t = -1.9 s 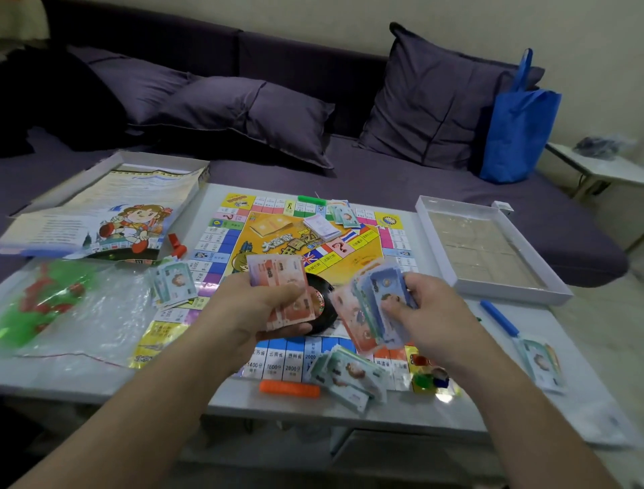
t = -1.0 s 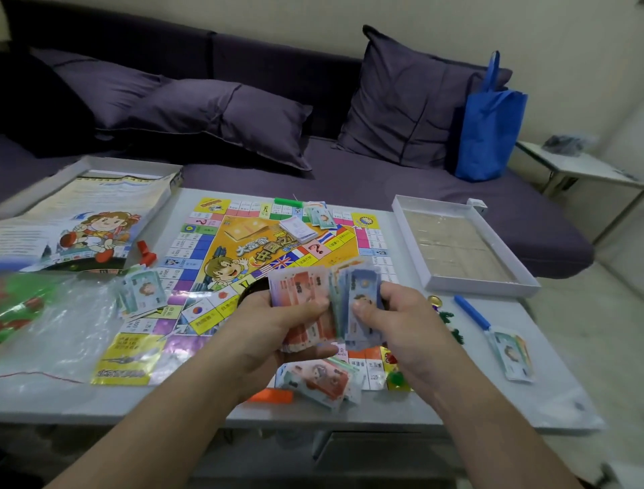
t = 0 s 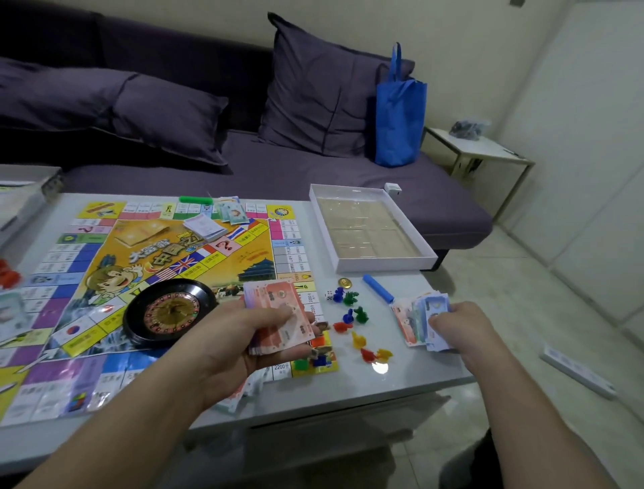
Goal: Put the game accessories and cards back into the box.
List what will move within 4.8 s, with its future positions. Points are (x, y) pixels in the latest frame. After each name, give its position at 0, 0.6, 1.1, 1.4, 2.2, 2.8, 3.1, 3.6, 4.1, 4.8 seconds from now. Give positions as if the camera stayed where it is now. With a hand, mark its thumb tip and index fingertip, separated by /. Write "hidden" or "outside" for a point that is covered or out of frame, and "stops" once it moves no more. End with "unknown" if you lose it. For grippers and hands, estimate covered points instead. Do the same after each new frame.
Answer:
stack of red and purple play money: (280, 316) (233, 302) (164, 288) (138, 241) (106, 236) outside outside (37, 297) (99, 298) (93, 297)
blue-topped stack of play money: (435, 321) (286, 300) (227, 283) (239, 213) (185, 210) (32, 293) (23, 300) (117, 282) (162, 292) (166, 286)
left hand: (294, 319)/(296, 310) (258, 302)/(259, 299) (182, 284)/(187, 283) (145, 240)/(156, 236) (120, 232)/(127, 235) outside outside (56, 290)/(74, 292) (122, 296)/(132, 294) (122, 288)/(131, 285)
right hand: (443, 330)/(433, 332) (284, 294)/(272, 289) (225, 279)/(212, 283) (241, 220)/(232, 221) (180, 210)/(173, 218) (46, 300)/(43, 295) (38, 305)/(33, 298) (110, 279)/(89, 273) (158, 284)/(137, 277) (160, 280)/(142, 270)

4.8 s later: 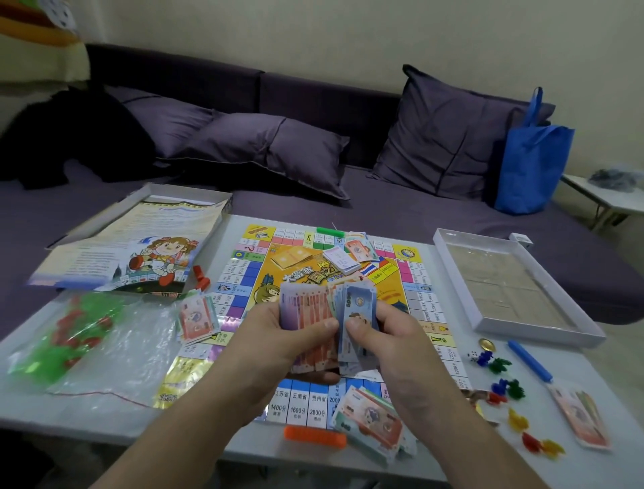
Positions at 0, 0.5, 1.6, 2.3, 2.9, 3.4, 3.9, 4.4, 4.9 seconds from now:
stack of red and purple play money: (307, 325) (300, 323) (305, 325) (312, 331) (286, 342) (301, 343) (351, 352) (375, 351) (396, 352)
blue-topped stack of play money: (357, 325) (352, 324) (377, 317) (378, 326) (375, 388) (394, 367) (406, 349) (439, 348) (461, 358)
left hand: (334, 323)/(331, 319) (323, 325)/(321, 318) (325, 327)/(320, 321) (333, 333)/(330, 329) (303, 340)/(309, 339) (319, 343)/(323, 341) (365, 361)/(370, 348) (402, 363)/(393, 353) (427, 364)/(412, 351)
right hand: (353, 318)/(339, 307) (347, 319)/(333, 309) (373, 307)/(362, 304) (374, 319)/(365, 322) (384, 391)/(371, 387) (391, 359)/(380, 364) (400, 340)/(386, 333) (436, 333)/(429, 329) (455, 343)/(450, 338)

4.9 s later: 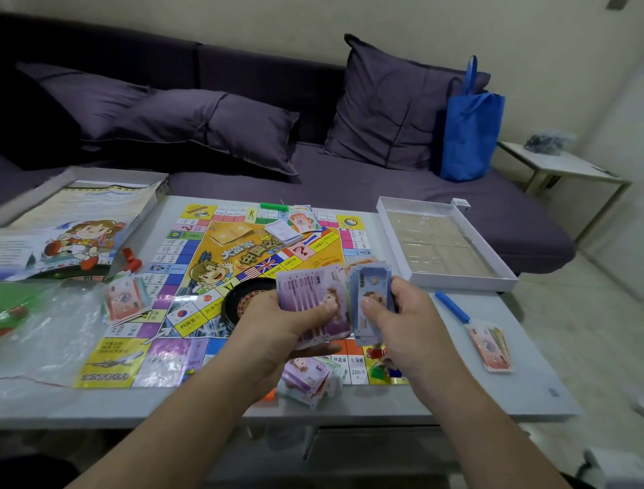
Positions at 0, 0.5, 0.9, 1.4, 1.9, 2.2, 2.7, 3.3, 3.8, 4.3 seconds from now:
stack of red and purple play money: (311, 305) (339, 308) (347, 309) (346, 309) (343, 308) (341, 308) (344, 313) (304, 306) (227, 288) (214, 275)
blue-topped stack of play money: (370, 303) (396, 312) (413, 312) (408, 317) (429, 309) (532, 323) (527, 343) (363, 300) (289, 290) (288, 261)
left hand: (336, 311)/(328, 303) (361, 311)/(356, 303) (362, 315)/(359, 306) (364, 317)/(359, 305) (362, 311)/(357, 304) (359, 312)/(355, 307) (363, 317)/(357, 309) (318, 308)/(324, 304) (242, 287)/(244, 286) (232, 270)/(235, 271)
right hand: (366, 291)/(361, 287) (391, 301)/(386, 293) (407, 302)/(403, 295) (403, 309)/(396, 300) (426, 303)/(416, 297) (535, 329)/(519, 325) (534, 350)/(521, 351) (356, 291)/(346, 284) (285, 284)/(274, 278) (284, 263)/(272, 259)

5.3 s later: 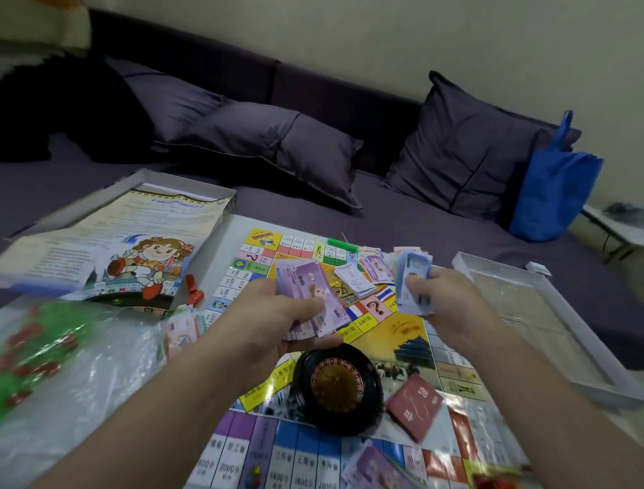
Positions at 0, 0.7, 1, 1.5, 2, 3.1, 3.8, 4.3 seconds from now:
stack of red and purple play money: (311, 297) (280, 392) (250, 391) (144, 369) (91, 341) (317, 391) (357, 399) (349, 395)
blue-topped stack of play money: (414, 281) (362, 393) (334, 393) (260, 363) (211, 334) (375, 393) (414, 405) (419, 403)
left hand: (321, 307)/(319, 299) (300, 405)/(302, 392) (279, 405)/(275, 390) (183, 373)/(183, 371) (112, 344)/(127, 340) (338, 399)/(347, 390) (384, 398)/(389, 395) (369, 397)/(369, 383)
right hand: (404, 289)/(408, 291) (356, 383)/(342, 377) (329, 380)/(317, 378) (253, 359)/(241, 361) (210, 331)/(205, 340) (368, 382)/(352, 365) (403, 393)/(390, 385) (407, 390)/(394, 385)

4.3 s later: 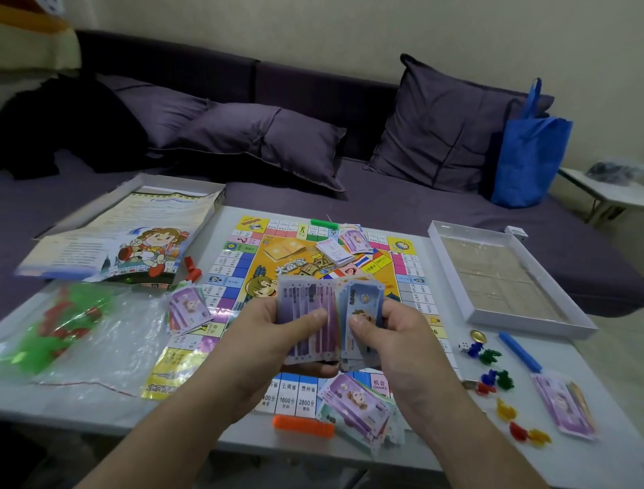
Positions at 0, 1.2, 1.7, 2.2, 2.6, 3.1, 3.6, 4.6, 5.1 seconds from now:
stack of red and purple play money: (307, 320) (311, 318) (313, 331) (281, 336) (292, 337) (346, 342) (379, 344) (441, 365) (422, 353)
blue-topped stack of play money: (361, 322) (386, 318) (400, 328) (363, 373) (386, 364) (410, 340) (441, 348) (606, 413) (491, 358)
left hand: (320, 317)/(324, 312) (330, 324)/(326, 322) (334, 338)/(336, 332) (298, 339)/(301, 337) (300, 339)/(307, 331) (357, 341)/(368, 342) (403, 348)/(404, 344) (458, 370)/(464, 368) (448, 367)/(444, 361)
right hand: (354, 315)/(341, 309) (379, 307)/(372, 306) (395, 319)/(384, 318) (374, 383)/(363, 371) (385, 358)/(374, 362) (404, 332)/(392, 326) (436, 336)/(428, 323) (620, 427)/(603, 427) (486, 355)/(469, 342)

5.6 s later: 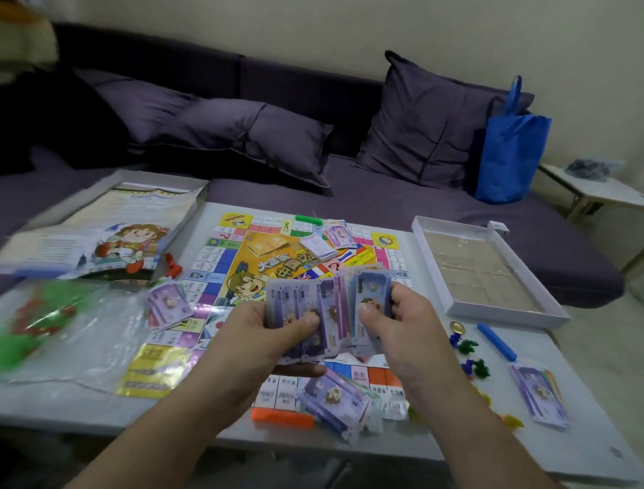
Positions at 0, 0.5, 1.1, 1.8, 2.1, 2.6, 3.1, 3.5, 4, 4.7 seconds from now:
stack of red and purple play money: (301, 319) (238, 311) (248, 297) (247, 261) (250, 264) (247, 293) (215, 316) (177, 314) (68, 292) (200, 305)
blue-topped stack of play money: (369, 310) (307, 309) (320, 292) (355, 228) (368, 235) (302, 291) (278, 305) (247, 303) (196, 288) (260, 302)
left hand: (312, 322)/(318, 319) (259, 308)/(261, 304) (262, 292)/(270, 294) (256, 255)/(268, 261) (258, 259)/(268, 265) (265, 284)/(275, 292) (227, 315)/(236, 315) (198, 309)/(208, 309) (87, 287)/(98, 290) (221, 303)/(226, 307)
right hand: (365, 300)/(356, 294) (302, 300)/(294, 288) (314, 289)/(303, 280) (360, 232)/(360, 230) (367, 236)/(369, 234) (296, 285)/(282, 276) (273, 292)/(264, 285) (240, 296)/(226, 288) (200, 294)/(194, 294) (254, 298)/(240, 287)

